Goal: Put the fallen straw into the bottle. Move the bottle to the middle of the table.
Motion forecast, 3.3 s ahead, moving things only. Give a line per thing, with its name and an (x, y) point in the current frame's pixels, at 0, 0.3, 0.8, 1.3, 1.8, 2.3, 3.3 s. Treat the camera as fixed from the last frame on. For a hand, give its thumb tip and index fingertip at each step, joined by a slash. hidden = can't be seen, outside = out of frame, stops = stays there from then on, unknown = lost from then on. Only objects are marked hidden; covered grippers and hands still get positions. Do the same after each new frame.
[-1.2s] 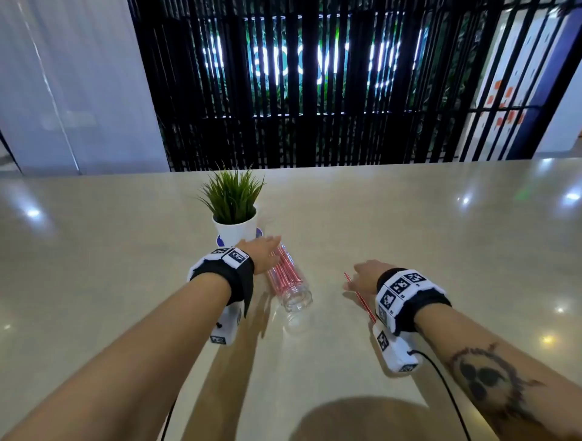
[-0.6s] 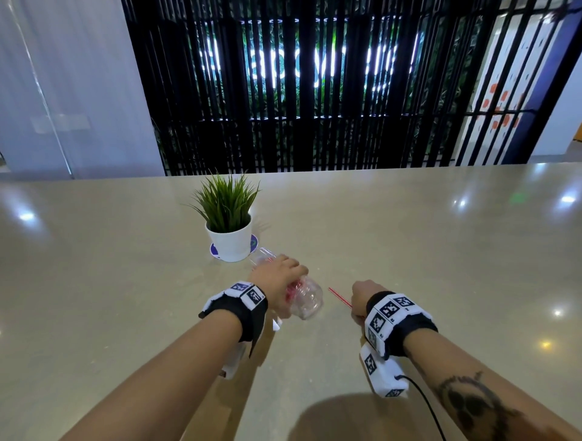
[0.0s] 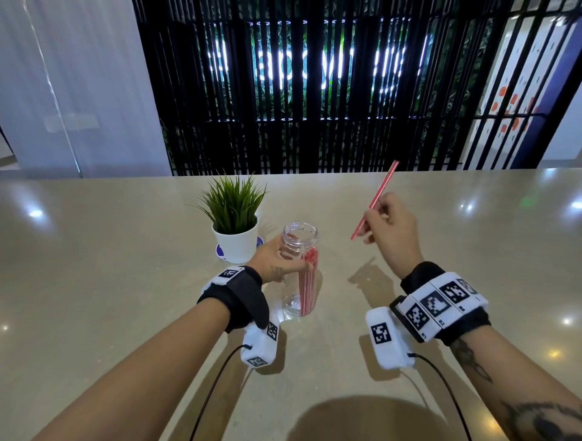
clear bottle with red straws: (300, 270) (303, 274) (303, 273) (304, 264) (313, 266) (306, 223) (294, 219)
red striped straw: (375, 200) (331, 190) (299, 238) hidden hidden hidden hidden
left hand: (315, 267)/(306, 250) (317, 270)/(310, 250) (316, 269)/(307, 251) (325, 256)/(307, 240) (329, 271)/(306, 243) (309, 235)/(303, 210) (300, 215)/(286, 204)
right hand: (370, 213)/(372, 218) (324, 200)/(325, 204) (302, 221)/(305, 228) (331, 265)/(327, 238) (304, 285)/(325, 254) (300, 244)/(314, 212) (296, 231)/(307, 219)

